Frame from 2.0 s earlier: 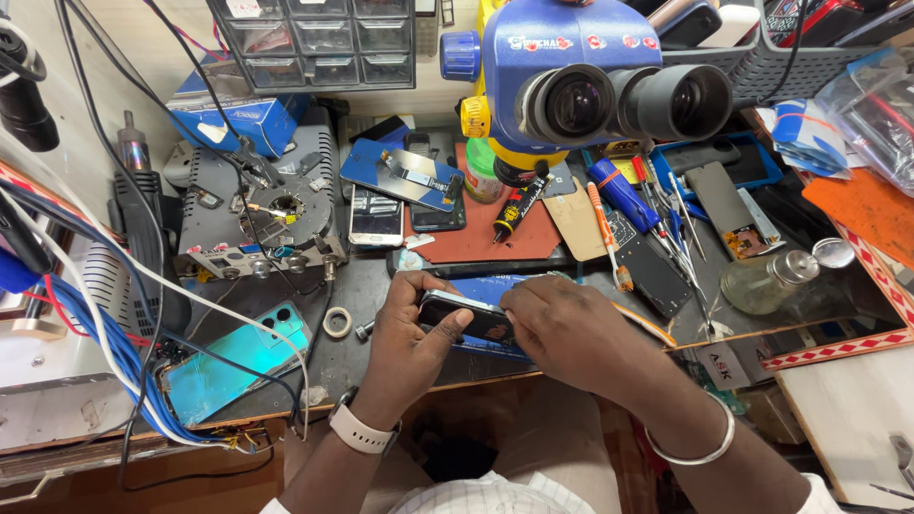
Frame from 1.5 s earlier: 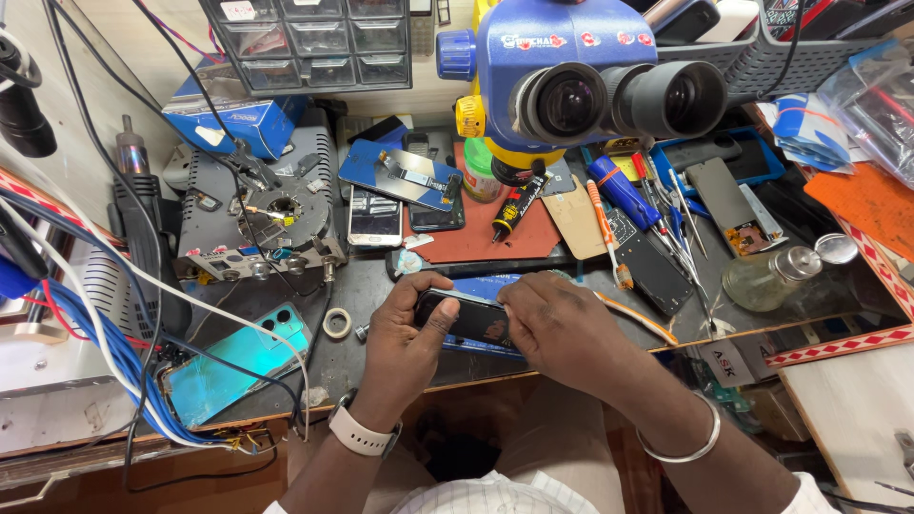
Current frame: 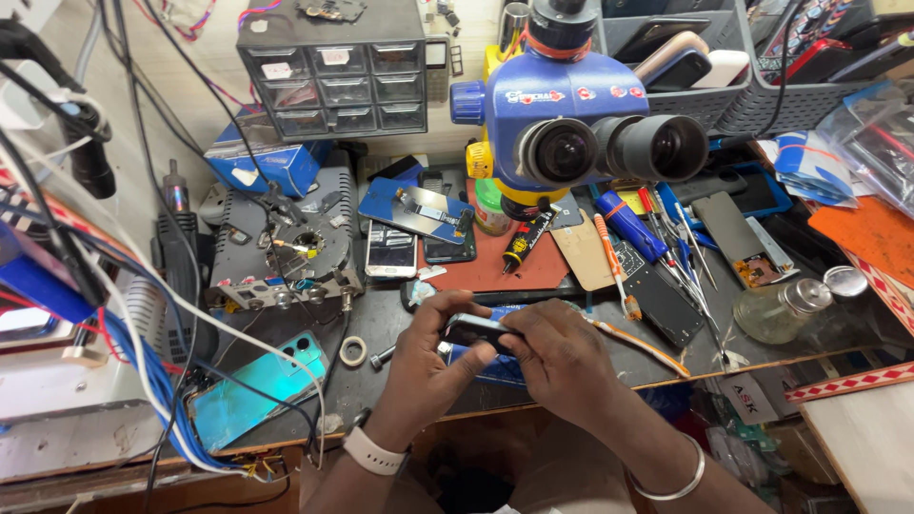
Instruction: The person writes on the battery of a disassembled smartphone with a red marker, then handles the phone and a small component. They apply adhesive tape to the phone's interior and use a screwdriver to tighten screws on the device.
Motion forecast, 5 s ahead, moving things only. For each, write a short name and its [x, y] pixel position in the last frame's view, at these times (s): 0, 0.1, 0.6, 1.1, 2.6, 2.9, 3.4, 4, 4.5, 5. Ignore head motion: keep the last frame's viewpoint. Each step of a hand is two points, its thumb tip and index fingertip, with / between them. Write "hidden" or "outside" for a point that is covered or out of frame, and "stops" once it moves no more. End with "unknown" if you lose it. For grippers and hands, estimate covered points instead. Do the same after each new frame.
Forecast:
smartphone with exposed battery: [480, 331] [476, 338] [523, 373] [510, 357] [487, 381] [479, 389] [479, 394] [461, 387] [468, 335] [482, 327]
left hand: [482, 342]/[474, 312] [482, 356]/[478, 327] [487, 427]/[506, 403] [462, 400]/[479, 380] [473, 366]/[484, 353] [467, 370]/[478, 358] [469, 372]/[484, 358] [459, 349]/[483, 350] [449, 310]/[461, 296] [441, 308]/[473, 299]
right hand: [503, 336]/[509, 320] [499, 344]/[503, 328] [585, 313]/[545, 327] [572, 338]/[545, 299] [520, 338]/[509, 348] [520, 332]/[502, 348] [526, 316]/[502, 332] [500, 346]/[496, 383] [517, 346]/[494, 378] [523, 333]/[495, 336]

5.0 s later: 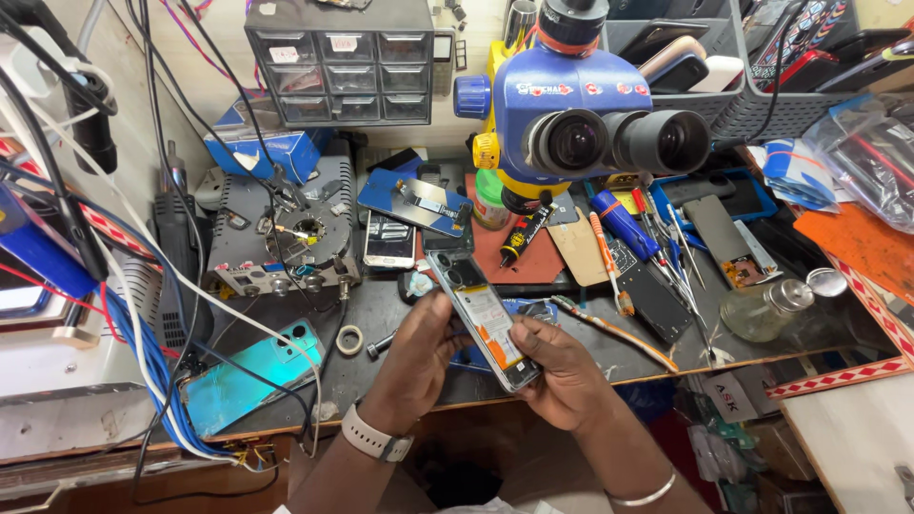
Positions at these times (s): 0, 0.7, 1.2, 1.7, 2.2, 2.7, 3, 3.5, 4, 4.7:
smartphone with exposed battery: [481, 318] [460, 310] [456, 310] [458, 308] [450, 303] [451, 306] [447, 303] [441, 301] [440, 301] [457, 312]
left hand: [443, 298]/[473, 291] [465, 298]/[451, 272] [470, 303]/[439, 276] [461, 298]/[434, 271] [451, 286]/[431, 268] [478, 299]/[448, 268] [479, 302]/[442, 266] [463, 292]/[445, 274] [442, 280]/[451, 276] [438, 304]/[490, 272]
right hand: [521, 325]/[493, 328] [528, 358]/[527, 332] [507, 347]/[521, 330] [494, 349]/[519, 318] [517, 347]/[529, 336] [512, 345]/[525, 333] [503, 351]/[526, 322] [496, 352]/[522, 321] [491, 345]/[511, 323] [523, 346]/[511, 330]

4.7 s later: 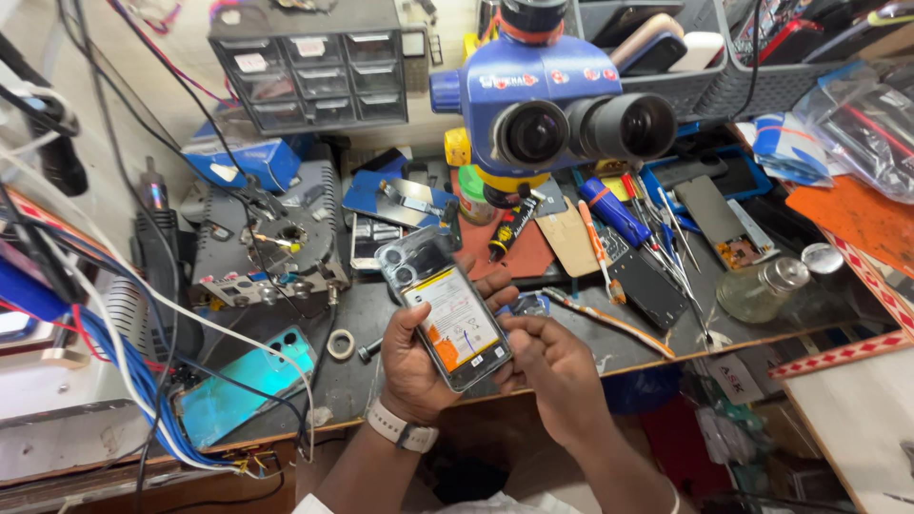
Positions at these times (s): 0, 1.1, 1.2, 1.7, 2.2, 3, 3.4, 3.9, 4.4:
smartphone with exposed battery: [444, 311] [408, 326] [430, 321] [484, 316] [528, 311] [470, 310] [468, 311] [470, 308] [461, 309]
small white tape roll: [340, 344] [340, 344] [340, 344] [340, 344] [340, 344] [340, 344] [340, 344] [336, 341] [446, 372]
left hand: [423, 305]/[476, 268] [419, 360]/[388, 295] [436, 354]/[399, 288] [487, 355]/[457, 292] [471, 355]/[464, 341] [413, 336]/[406, 326] [368, 355]/[351, 333] [322, 360]/[336, 345] [414, 396]/[439, 374]
right hand: [513, 341]/[502, 325] [552, 328]/[555, 310] [548, 330]/[551, 314] [522, 352]/[518, 326] [568, 335]/[556, 318] [485, 337]/[504, 315] [485, 335]/[508, 309] [502, 330]/[516, 313] [470, 392]/[464, 371]

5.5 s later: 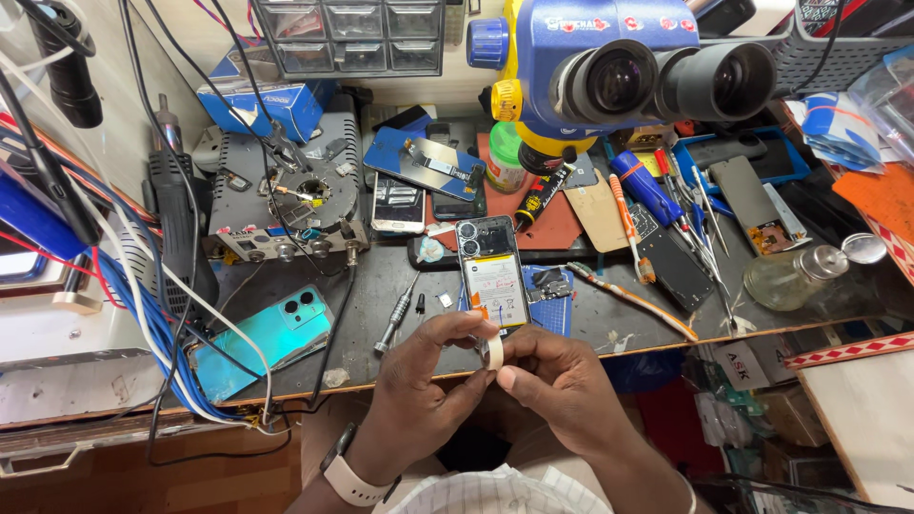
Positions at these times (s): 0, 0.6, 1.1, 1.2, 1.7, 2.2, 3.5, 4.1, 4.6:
small white tape roll: [491, 351] [486, 347] [485, 346] [486, 348] [488, 350] [491, 348] [496, 340] stops
left hand: [493, 374]/[480, 314] [491, 373]/[476, 310] [493, 373]/[481, 328] [495, 374]/[486, 330] [498, 372]/[491, 328] [498, 371]/[494, 326] [500, 361]/[493, 321] [502, 355]/[495, 313] [504, 355]/[502, 311]
right hand: [505, 376]/[492, 361] [509, 373]/[494, 358] [506, 370]/[506, 344] [505, 370]/[506, 346] [508, 371]/[505, 360] [511, 364]/[508, 354] [511, 355]/[509, 347] [514, 349]/[513, 330] [519, 341]/[526, 334]

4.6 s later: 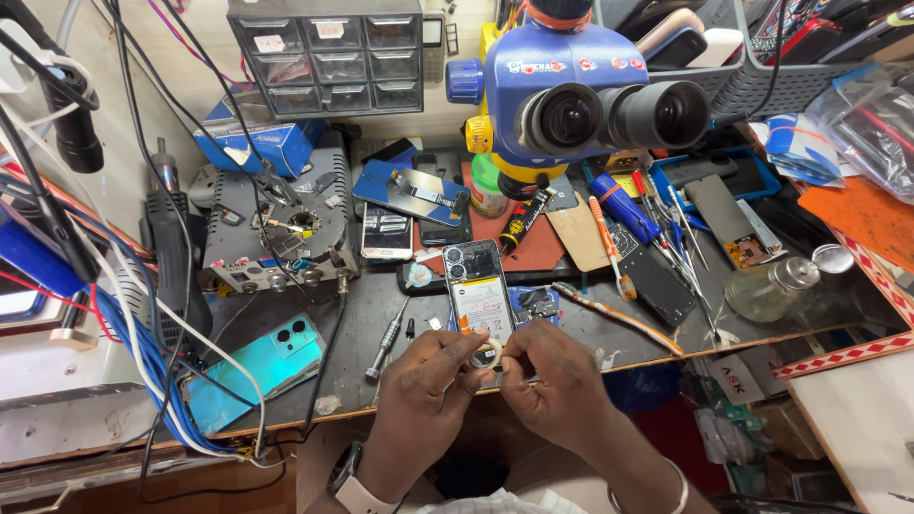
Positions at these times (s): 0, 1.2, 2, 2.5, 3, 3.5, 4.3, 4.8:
small white tape roll: [486, 353] [470, 343] [474, 337] [487, 345] [468, 327] [471, 338] [412, 311] [378, 296]
left hand: [490, 374]/[486, 330] [476, 362]/[472, 319] [482, 357]/[478, 319] [483, 363]/[480, 338] [473, 351]/[471, 334] [471, 352]/[464, 343] [409, 320]/[392, 313] [477, 340]/[439, 300]
right hand: [505, 359]/[511, 352] [491, 346]/[489, 333] [493, 345]/[494, 327] [507, 336]/[504, 342] [511, 342]/[513, 290] [495, 335]/[487, 337] [559, 354]/[571, 344] [494, 342]/[521, 301]

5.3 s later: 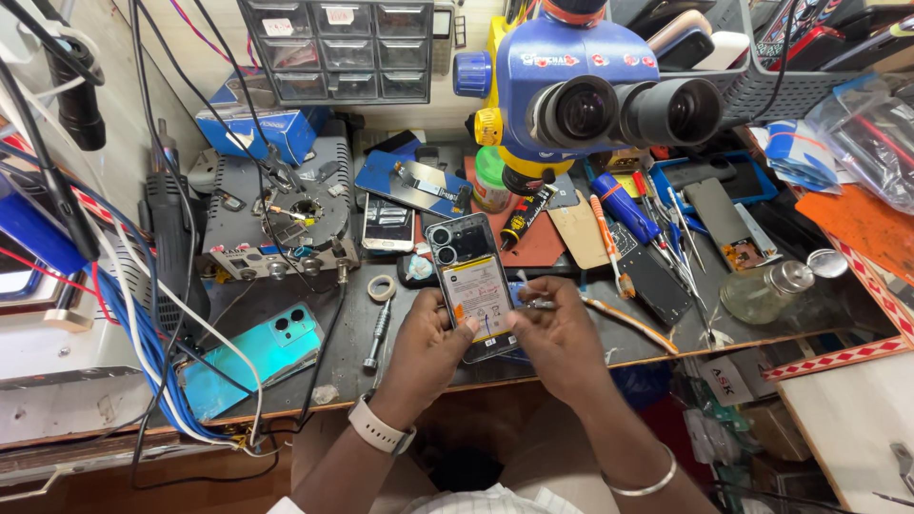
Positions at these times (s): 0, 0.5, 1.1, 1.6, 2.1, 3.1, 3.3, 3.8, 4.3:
left hand: [474, 321]/[466, 297] [468, 315]/[458, 292] [465, 315]/[455, 293] [465, 315]/[455, 293] [465, 316]/[454, 296] [471, 333]/[467, 285] [473, 334]/[466, 288] [469, 333]/[466, 288] [471, 338]/[473, 323]
right hand: [510, 321]/[527, 289] [479, 343]/[485, 341] [468, 340]/[489, 335] [470, 338]/[519, 311] [492, 319]/[519, 304] [501, 322]/[494, 300] [499, 323]/[491, 297] [495, 324]/[492, 300] [499, 315]/[491, 308]

